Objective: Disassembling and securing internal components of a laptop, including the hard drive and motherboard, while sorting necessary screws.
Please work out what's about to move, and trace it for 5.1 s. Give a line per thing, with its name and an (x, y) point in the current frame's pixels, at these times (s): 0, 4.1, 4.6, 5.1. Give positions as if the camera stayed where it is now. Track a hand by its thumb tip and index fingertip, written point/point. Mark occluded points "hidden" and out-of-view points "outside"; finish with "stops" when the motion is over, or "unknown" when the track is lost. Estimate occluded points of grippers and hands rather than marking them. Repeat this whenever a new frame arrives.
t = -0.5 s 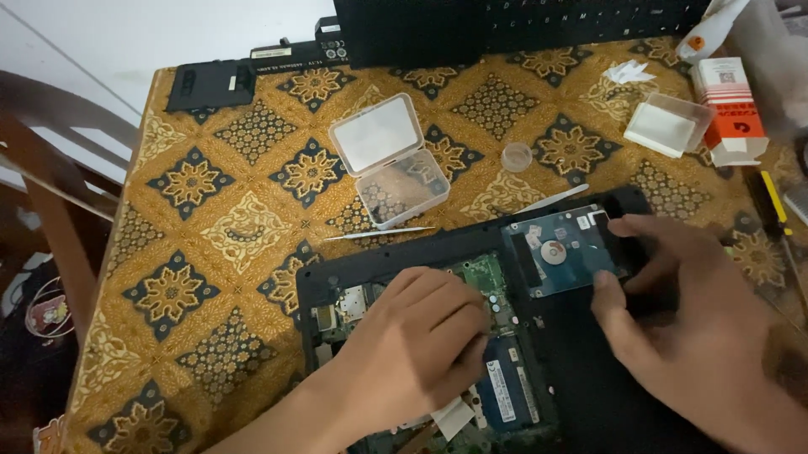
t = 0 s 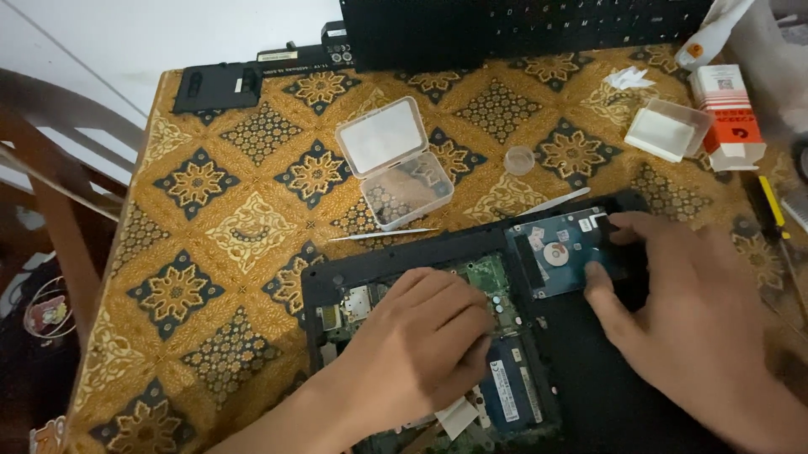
green screwdriver: hidden (700, 201) (593, 233) (612, 237)
left hand: (490, 337)/(496, 328) (368, 314)/(385, 309) (352, 307)/(367, 307) (327, 286)/(338, 274)
right hand: (595, 277)/(624, 222) (691, 240)/(710, 150) (580, 249)/(595, 180) (603, 238)/(606, 169)

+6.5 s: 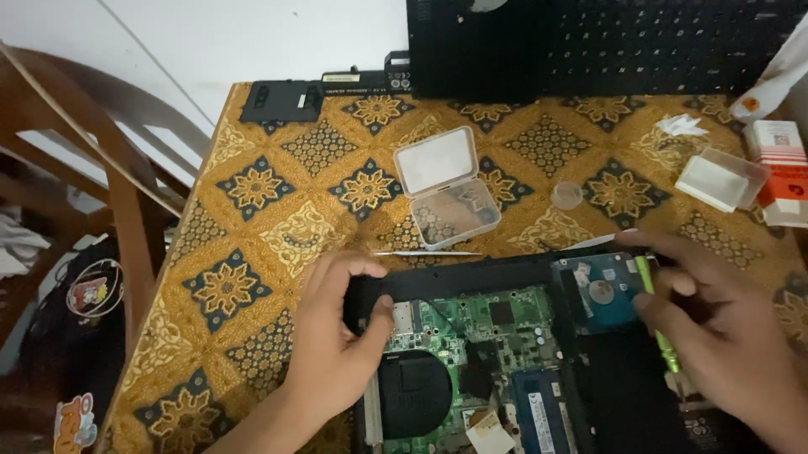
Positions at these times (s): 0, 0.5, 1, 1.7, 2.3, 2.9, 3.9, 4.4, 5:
open black laptop: (568, 376) (563, 372) (566, 371) (563, 371) (560, 378) (589, 379) (570, 399) (567, 372) (567, 385)
green screwdriver: (656, 315) (657, 315) (660, 314) (655, 311) (651, 318) (688, 341) hidden hidden outside
left hand: (383, 299)/(385, 276) (356, 308)/(382, 281) (389, 332)/(442, 359) (397, 351)/(465, 372) (404, 348)/(445, 382) (432, 387)/(423, 384) (331, 291)/(362, 287) (354, 277)/(364, 274) (371, 283)/(361, 283)
right hand: (641, 290)/(622, 237) (649, 290)/(631, 230) (648, 287)/(632, 233) (646, 285)/(629, 226) (642, 288)/(624, 234) (633, 313)/(605, 271) unknown

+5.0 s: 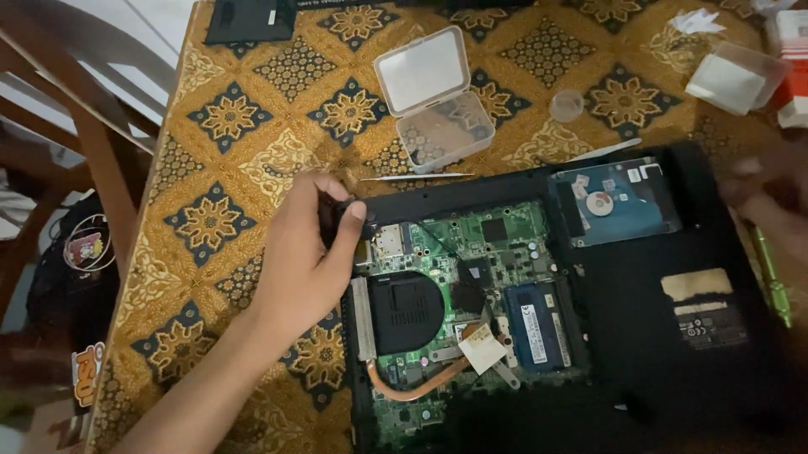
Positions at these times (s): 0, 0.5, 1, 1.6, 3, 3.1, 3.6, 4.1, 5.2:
open black laptop: (562, 305) (559, 305) (555, 300) (550, 299) (549, 325) (551, 327) (555, 318) stops
clear hinged screw box: (433, 100) (433, 100) (433, 100) (433, 100) (433, 100) (433, 100) (433, 100) (433, 100) (531, 212)
left hand: (357, 205)/(347, 206) (355, 213)/(333, 204) (400, 246)/(358, 214) (398, 268)/(354, 207) (375, 219)/(375, 215) (372, 216)/(375, 221) (362, 217)/(375, 221) (363, 215)/(378, 222) (364, 214)/(383, 216)
right hand: (731, 185)/(738, 163) (699, 176)/(729, 174) (699, 179)/(722, 212) (669, 194)/(718, 184) (683, 196)/(729, 205) (680, 193)/(727, 215) (669, 181)/(712, 211) (679, 170)/(718, 179) (599, 341)/(575, 252)

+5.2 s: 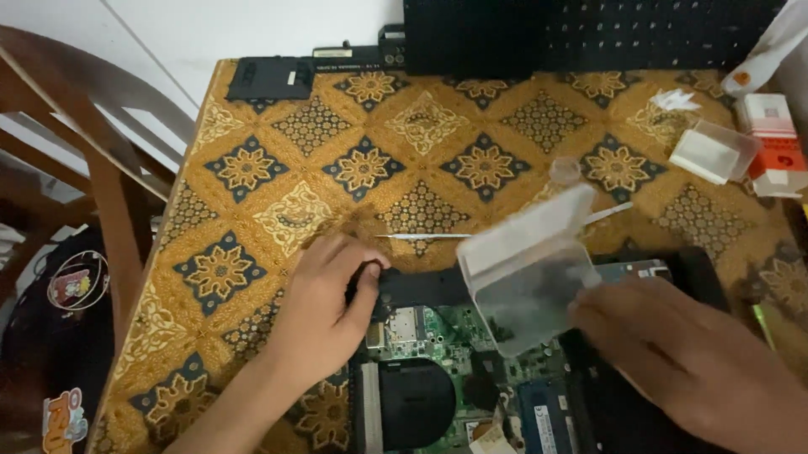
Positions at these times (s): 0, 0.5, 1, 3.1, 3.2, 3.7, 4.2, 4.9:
clear hinged screw box: (530, 269) (537, 313) (566, 182) (511, 176) stops
thin metal pry tool: (425, 236) (425, 236) (425, 236) (404, 111) (401, 111) (398, 108) (393, 110) (386, 107)
metal tweezers: (607, 212) (607, 212) (607, 212) (607, 212) (607, 212) (604, 242) (614, 97) (487, 92)
left hand: (371, 267)/(389, 268) (373, 264)/(392, 266) (374, 263)/(391, 268) (388, 120)/(392, 112) (383, 118)/(386, 111) (374, 117)/(384, 119) (368, 131)/(382, 128) (361, 137)/(384, 146)
right hand: (599, 398)/(573, 309) (575, 445)/(555, 347) (607, 268)/(590, 237) (755, 256)/(734, 231) (674, 257)/(636, 214) (638, 252)/(629, 230) (621, 106)/(618, 99) (540, 81)/(547, 80)

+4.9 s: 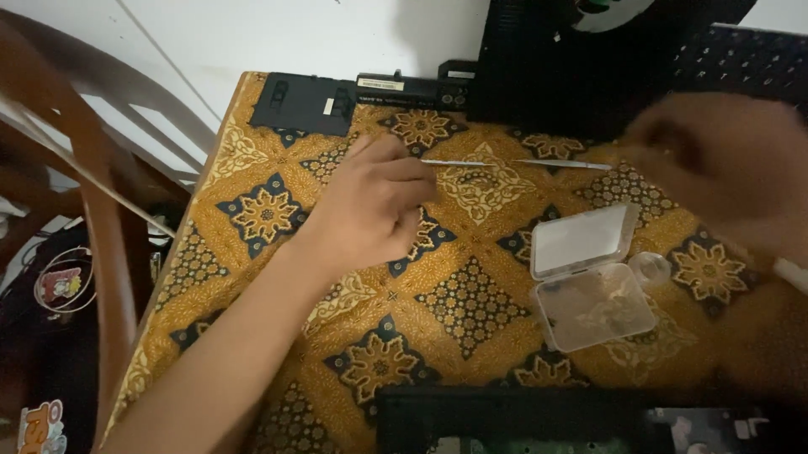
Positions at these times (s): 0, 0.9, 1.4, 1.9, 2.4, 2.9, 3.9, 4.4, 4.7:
green screwdriver: hidden (690, 280) (652, 287) (647, 288) (659, 281) (651, 317) (648, 316) (640, 326) (641, 327)
clear hinged screw box: (590, 276) (584, 275) (600, 261) stops
left hand: (405, 200)/(430, 209) (532, 280)/(515, 287) (533, 293)/(548, 253) (539, 326)/(550, 271) (543, 321)/(554, 280) (541, 323)/(552, 280) (544, 317)/(553, 279) (549, 316)/(553, 289) (545, 310)/(544, 295)
right hand: (625, 151)/(630, 148) (691, 271)/(749, 233) (663, 276)/(693, 236) (679, 283)/(661, 264) (615, 297)/(612, 255) (615, 339)/(616, 300) (614, 333)/(618, 303) (627, 348)/(632, 308) (624, 343)/(624, 306)

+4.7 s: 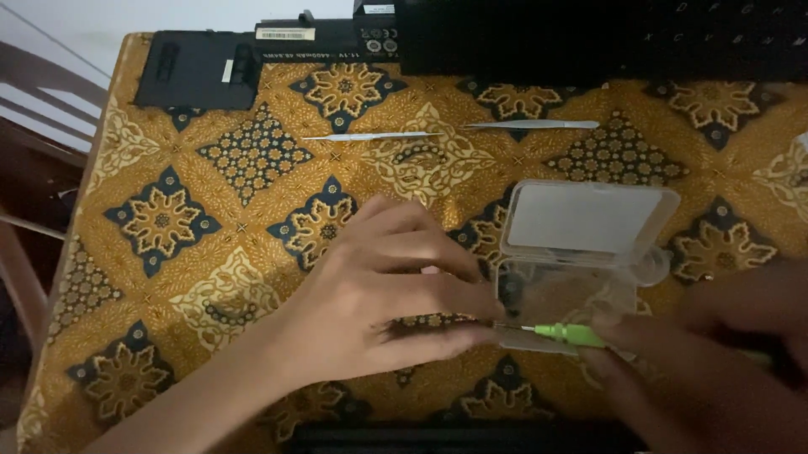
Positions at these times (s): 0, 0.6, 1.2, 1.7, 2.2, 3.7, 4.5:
green screwdriver: (625, 342) (615, 346) (611, 346) (712, 308) (752, 259) outside hidden
clear hinged screw box: (576, 266) (576, 266) (576, 266) (576, 266) (572, 267) (535, 215) (314, 54)
left hand: (489, 336)/(489, 314) (485, 333)/(483, 323) (489, 330)/(484, 328) (485, 311)/(492, 306) (481, 315)/(507, 296) (470, 306)/(468, 221) (290, 153)/(260, 69)
right hand: (605, 356)/(602, 317) (586, 372)/(564, 327) (586, 376)/(561, 329) (681, 308)/(728, 299) (738, 261)/outside (798, 413)/outside outside/(803, 234)

